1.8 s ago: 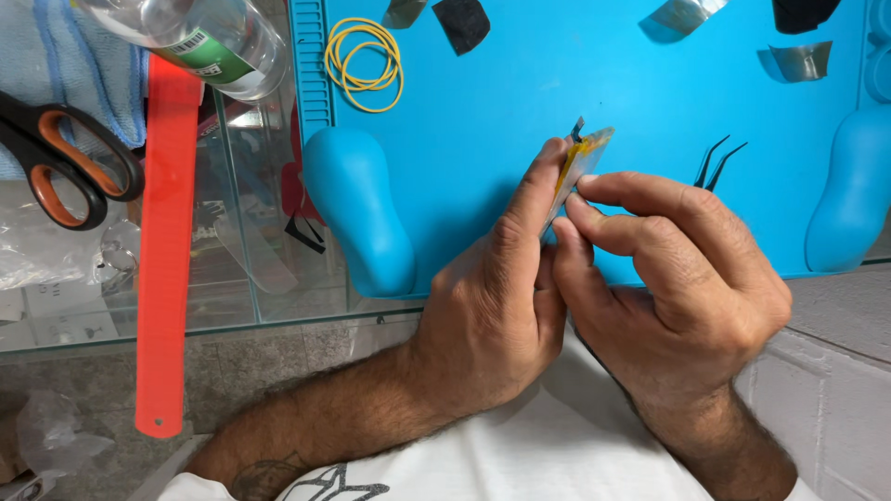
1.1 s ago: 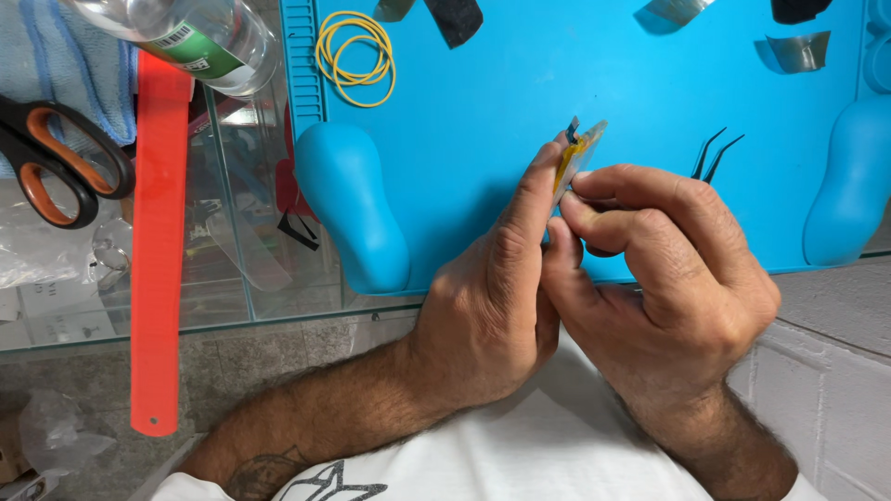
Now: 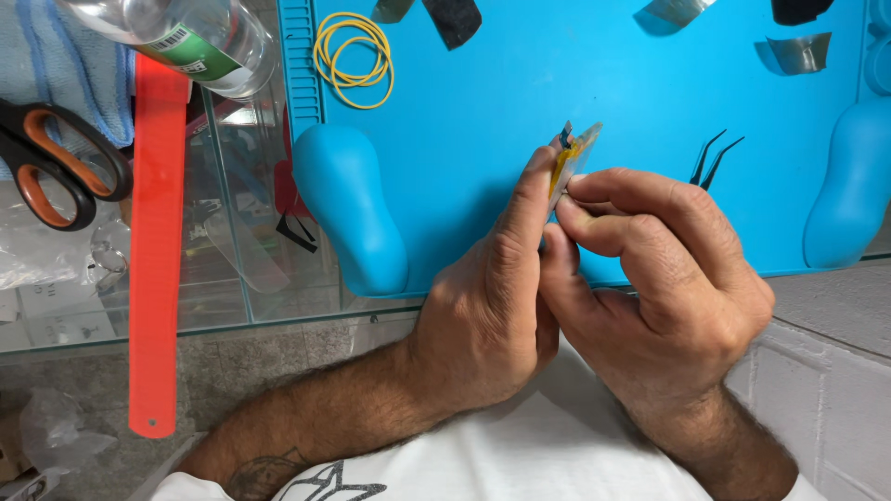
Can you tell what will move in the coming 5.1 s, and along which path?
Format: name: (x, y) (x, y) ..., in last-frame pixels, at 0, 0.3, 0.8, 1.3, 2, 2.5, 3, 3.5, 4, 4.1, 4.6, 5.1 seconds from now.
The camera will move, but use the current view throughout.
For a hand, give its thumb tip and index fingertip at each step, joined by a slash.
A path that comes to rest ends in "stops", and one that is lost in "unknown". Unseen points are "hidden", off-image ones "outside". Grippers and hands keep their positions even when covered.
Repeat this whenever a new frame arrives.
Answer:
right hand: (562, 207)/(570, 235) (574, 202)/(573, 231) (561, 209)/(572, 230) (565, 207)/(577, 241) (561, 210)/(572, 237) (559, 222)/(569, 232) (566, 196)/(574, 235) (559, 208)/(572, 227) (574, 228)/(616, 246) (570, 228)/(609, 263) (547, 238)/(590, 274) (550, 245)/(582, 282)

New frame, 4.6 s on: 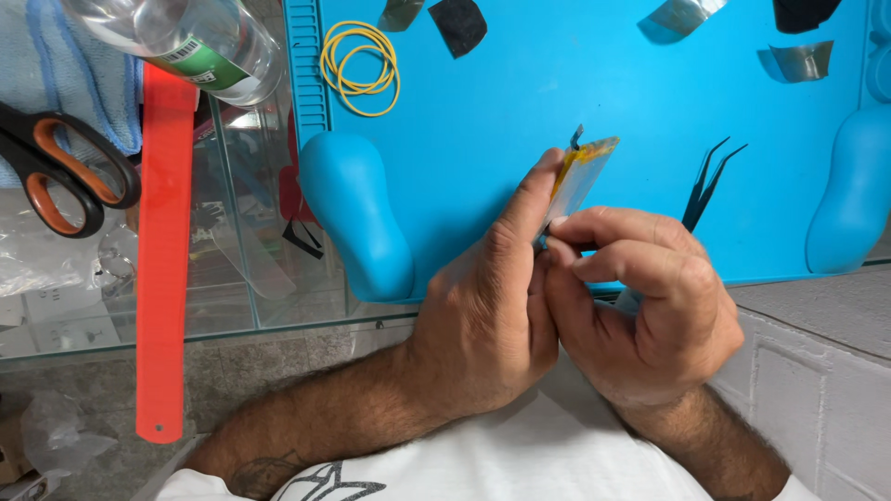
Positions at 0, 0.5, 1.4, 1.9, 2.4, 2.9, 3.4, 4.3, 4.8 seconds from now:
left hand: (553, 265)/(544, 179) (555, 266)/(553, 187) (553, 262)/(545, 182) (554, 263)/(539, 188) (560, 266)/(548, 191) (546, 258)/(547, 184) (551, 267)/(540, 192) (543, 261)/(543, 183) (546, 268)/(532, 193)
right hand: (549, 246)/(593, 282) (553, 253)/(585, 290) (571, 215)/(573, 231) (563, 210)/(574, 234) (569, 211)/(579, 238) (585, 212)/(569, 229) (578, 206)/(572, 235) (566, 212)/(574, 230) (584, 203)/(571, 225)

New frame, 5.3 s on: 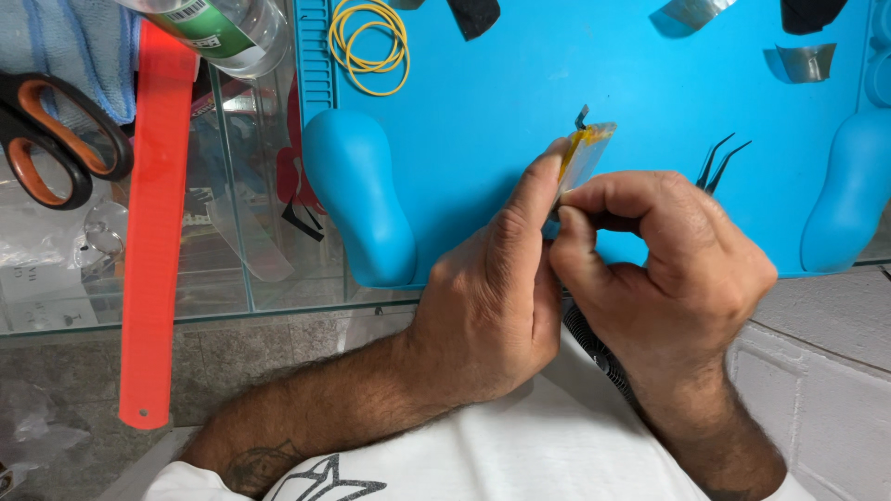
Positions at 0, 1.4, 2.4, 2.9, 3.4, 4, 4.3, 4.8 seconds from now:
right hand: (596, 207)/(584, 212) (584, 220)/(571, 222) (591, 206)/(570, 226) (591, 216)/(582, 222) (580, 212)/(559, 222) stops

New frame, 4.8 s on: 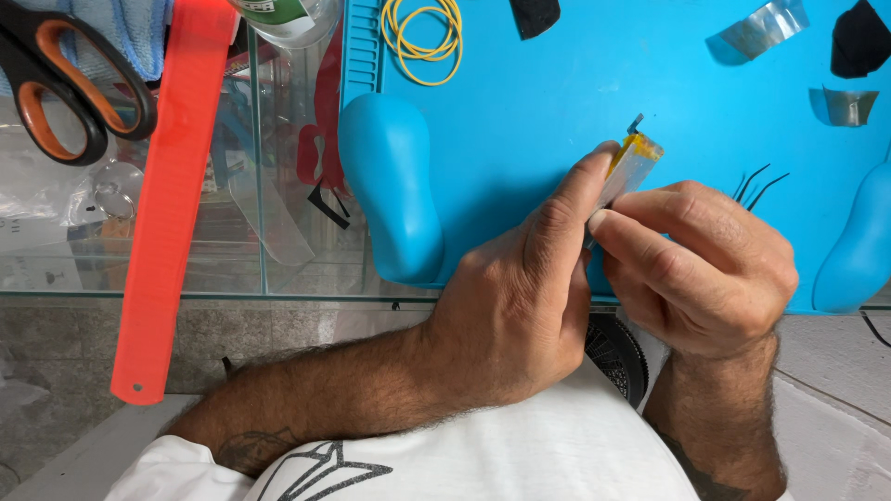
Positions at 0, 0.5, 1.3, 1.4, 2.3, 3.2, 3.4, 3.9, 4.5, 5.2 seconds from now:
silver phone battery with yellow tape: (622, 178) (622, 177) (630, 183) (629, 184) (629, 188) (631, 196) (634, 195) stops
left hand: (573, 261)/(602, 172) (577, 259)/(603, 168) (582, 255)/(610, 173) (585, 256)/(607, 175) (575, 261)/(612, 184) (583, 263)/(613, 179) (589, 265)/(620, 179) (597, 270)/(620, 193) (573, 274)/(626, 193) (593, 269)/(626, 191)
right hand: (619, 233)/(597, 237) (618, 233)/(601, 236) (613, 212)/(625, 222) (612, 212)/(624, 225) (637, 224)/(628, 231) (604, 244)/(653, 272) (599, 251)/(647, 299) (593, 257)/(639, 302) (625, 260)/(662, 318) (617, 258)/(625, 301)

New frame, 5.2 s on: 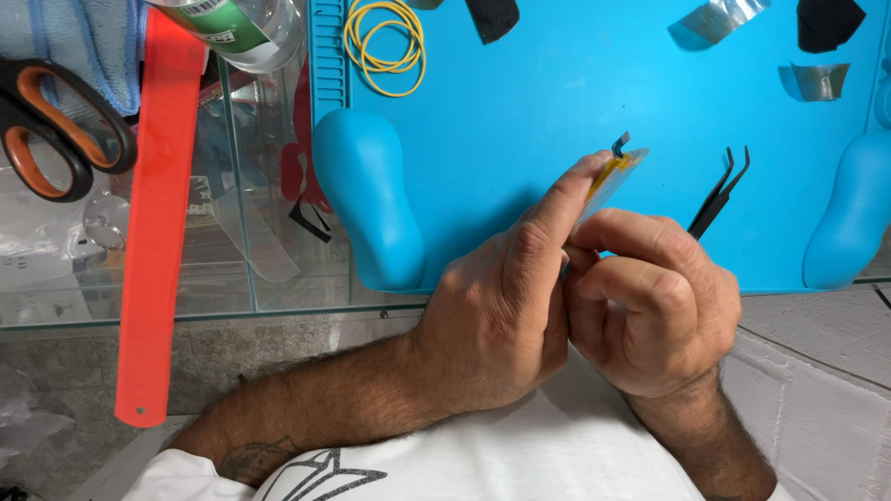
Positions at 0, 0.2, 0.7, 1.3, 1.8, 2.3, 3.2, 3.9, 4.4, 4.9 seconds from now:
silver phone battery with yellow tape: (606, 192) (603, 196) (608, 192) (601, 171) (596, 182) (590, 175) (590, 176) (597, 176) (597, 182) (606, 184)
left hand: (568, 263)/(590, 185) (555, 264)/(591, 183) (576, 260)/(588, 183) (574, 266)/(573, 180) (557, 255)/(568, 169) (554, 253)/(561, 168) (560, 253)/(563, 172) (551, 254)/(574, 167) (562, 253)/(573, 171) (554, 252)/(587, 176)
right hand: (591, 251)/(601, 293) (616, 227)/(624, 247) (586, 220)/(595, 237) (610, 209)/(583, 220) (604, 211)/(600, 218) (583, 194)/(590, 215) (588, 196)/(595, 219) (586, 211)/(601, 206) (580, 214)/(582, 231) (588, 212)/(595, 229)

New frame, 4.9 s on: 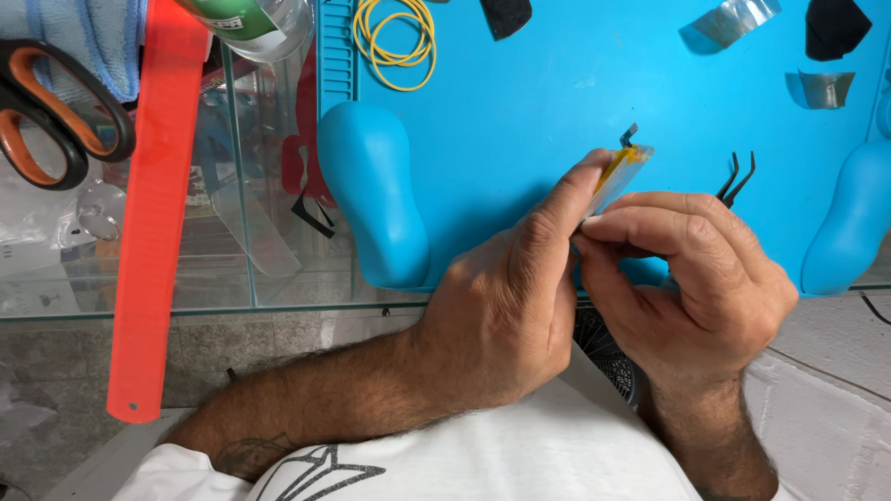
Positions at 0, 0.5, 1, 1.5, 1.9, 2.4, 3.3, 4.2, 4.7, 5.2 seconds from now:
right hand: (593, 213)/(601, 231) (594, 217)/(603, 241) (607, 217)/(614, 237) (602, 225)/(595, 235) (604, 233)/(604, 237) (604, 239)/(586, 245) (600, 245)/(584, 241) (610, 238)/(595, 233) (605, 250)/(587, 240) (601, 223)/(617, 230)

